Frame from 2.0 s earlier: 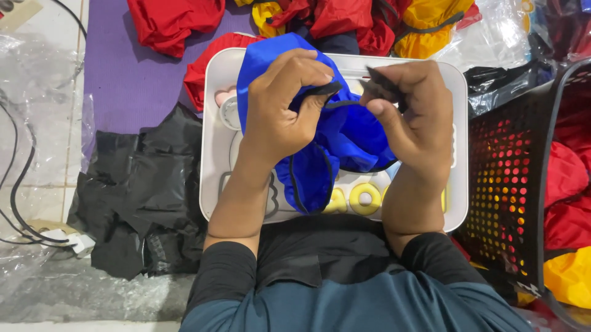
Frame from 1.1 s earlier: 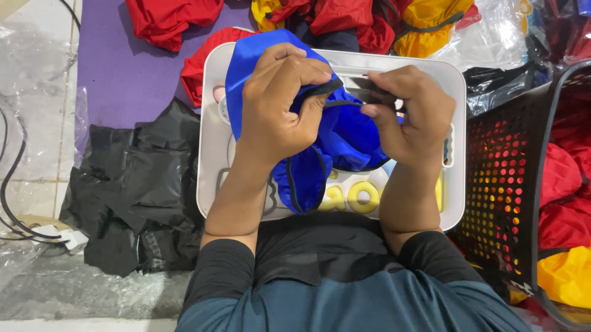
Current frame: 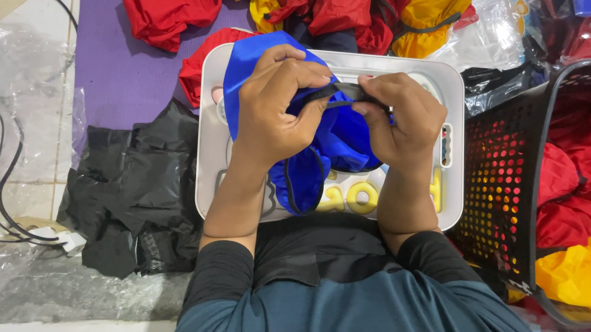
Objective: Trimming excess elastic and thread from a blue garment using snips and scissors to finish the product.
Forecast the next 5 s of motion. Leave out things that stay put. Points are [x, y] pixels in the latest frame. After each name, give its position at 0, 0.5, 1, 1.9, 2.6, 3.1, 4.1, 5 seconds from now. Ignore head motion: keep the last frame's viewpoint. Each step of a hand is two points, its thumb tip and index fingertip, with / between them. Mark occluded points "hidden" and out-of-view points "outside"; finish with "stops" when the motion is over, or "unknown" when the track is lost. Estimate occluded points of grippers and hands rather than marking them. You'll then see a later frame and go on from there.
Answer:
blue garment with black elastic trim: [323, 131] [319, 132] [321, 136] [329, 100] [327, 108] [362, 142] [336, 131] [328, 124]
black thread snips: [358, 93] [373, 92] [401, 98] hidden [433, 97] [437, 98] [402, 105] [378, 93]
left hand: [326, 94]/[321, 89] [331, 92]/[323, 85] [343, 98]/[331, 96] [316, 242]/[319, 191] [374, 238]/[370, 216] [375, 104]/[381, 63] [355, 88]/[350, 82] [336, 81]/[339, 71]
right hand: [349, 105]/[363, 86] [359, 102]/[373, 84] [364, 111]/[394, 81] [403, 87]/[412, 78] [415, 77]/[407, 71] [412, 82]/[420, 73] [370, 95]/[381, 78] [368, 111]/[380, 81]

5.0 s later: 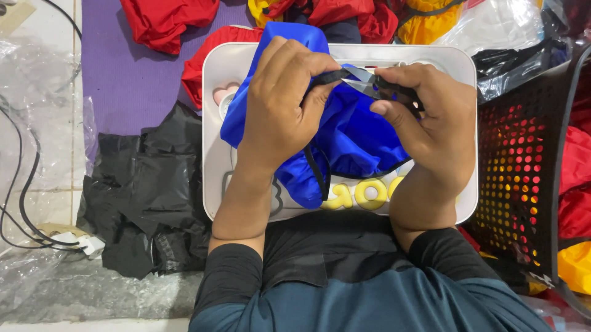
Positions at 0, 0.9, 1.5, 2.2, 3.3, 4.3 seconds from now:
left hand: [334, 79]/[335, 69] [334, 82]/[336, 72] [335, 84]/[336, 74] [336, 83]/[335, 72] [336, 90]/[330, 79] [331, 75]/[320, 73]
right hand: [371, 107]/[382, 75] [364, 105]/[376, 78] [367, 106]/[380, 79] [366, 101]/[379, 78] [361, 112]/[373, 78] [360, 96]/[382, 72]

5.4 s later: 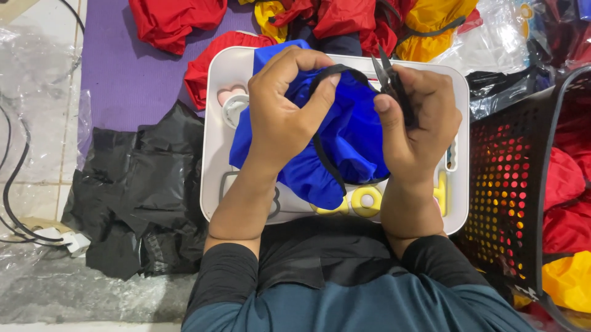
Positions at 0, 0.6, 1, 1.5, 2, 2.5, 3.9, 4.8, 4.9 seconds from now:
blue garment with black elastic trim: [325, 136] [326, 136] [324, 151] [326, 151] [323, 154] [323, 154] [326, 141] [341, 144] [341, 144]
black thread snips: [392, 85] [383, 87] [363, 98] [365, 100] [364, 96] [361, 98] [408, 113] [383, 109] [383, 110]
left hand: [335, 80]/[330, 72] [334, 80]/[327, 76] [342, 84]/[331, 75] [341, 81]/[332, 76] [342, 76]/[332, 73] [341, 75]/[331, 76] [342, 92]/[336, 88] [342, 99]/[344, 86] [343, 102]/[344, 91]
right hand: [381, 95]/[402, 75] [373, 101]/[391, 77] [355, 111]/[373, 90] [352, 110]/[370, 93] [353, 109]/[372, 90] [350, 110]/[369, 94] [377, 101]/[413, 76] [348, 108]/[366, 98] [343, 109]/[368, 94]

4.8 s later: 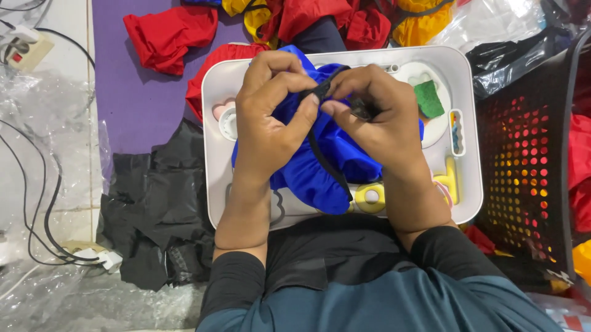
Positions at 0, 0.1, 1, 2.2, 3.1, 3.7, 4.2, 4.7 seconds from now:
blue garment with black elastic trim: [323, 148] [323, 148] [326, 155] [309, 153] stops
black thread snips: [362, 109] [362, 109] [362, 88] [337, 92] [375, 83] [345, 95] [363, 87] [343, 92]
left hand: [316, 105]/[315, 92] [317, 107]/[315, 97] [327, 123]/[324, 108] [310, 101]/[308, 87] [315, 103]/[316, 95] [306, 102]/[311, 92] [313, 107]/[309, 93] [316, 101]/[311, 87]
right hand: [328, 111]/[343, 100] [324, 113]/[344, 96] [337, 91]/[339, 87] [328, 104]/[341, 81] [357, 93]/[381, 61] [335, 111]/[343, 80] [346, 102]/[361, 72] [334, 105]/[343, 76]

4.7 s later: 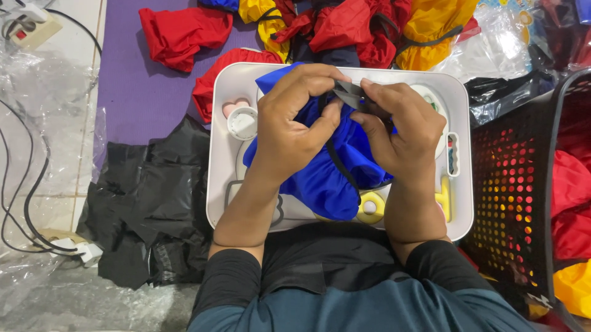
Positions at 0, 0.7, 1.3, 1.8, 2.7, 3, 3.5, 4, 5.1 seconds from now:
black thread snips: [362, 101] [397, 102] [392, 93] [402, 93] [380, 91] [396, 87] [375, 99] [382, 102] [361, 112]
left hand: [338, 106]/[337, 92] [343, 105]/[350, 93] [350, 116]/[348, 105] [352, 110]/[358, 84] [351, 106]/[345, 95] [338, 94]/[333, 85] [331, 99]/[329, 94] [333, 95]/[331, 96] [339, 106]/[336, 103]
right hand: [351, 114]/[364, 86] [383, 111]/[409, 87] [370, 104]/[403, 81] [378, 99]/[417, 80] [360, 102]/[388, 80] [380, 100]/[406, 72] [364, 106]/[379, 74] [371, 116]/[382, 86] [362, 118]/[366, 100]

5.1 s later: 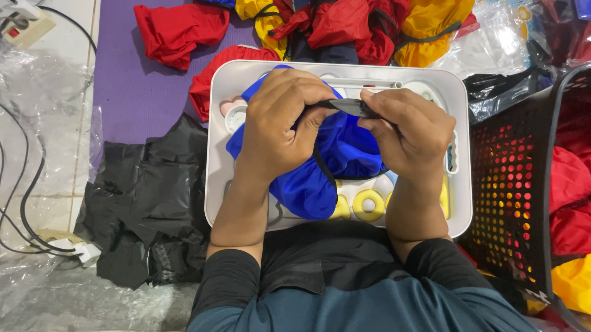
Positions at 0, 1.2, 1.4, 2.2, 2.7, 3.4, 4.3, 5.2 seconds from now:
blue garment with black elastic trim: [319, 159] [318, 157] [316, 160] [313, 167] [313, 162] [311, 165] [313, 170] [313, 171]
black thread snips: [358, 108] [363, 105] [387, 105] [360, 111] [399, 104] [368, 110] [367, 115] [365, 117]
left hand: [337, 101]/[333, 99] [336, 108]/[331, 101] [336, 111]/[329, 103] [331, 107]/[327, 105] [340, 108]/[329, 106] [335, 117]/[327, 112] stops
right hand: [360, 114]/[363, 96] [361, 118]/[374, 97] [376, 118]/[394, 94] [353, 121]/[371, 101] [382, 113]/[401, 92] [366, 120]/[378, 98] [364, 122]/[375, 101] [358, 124]/[375, 106]

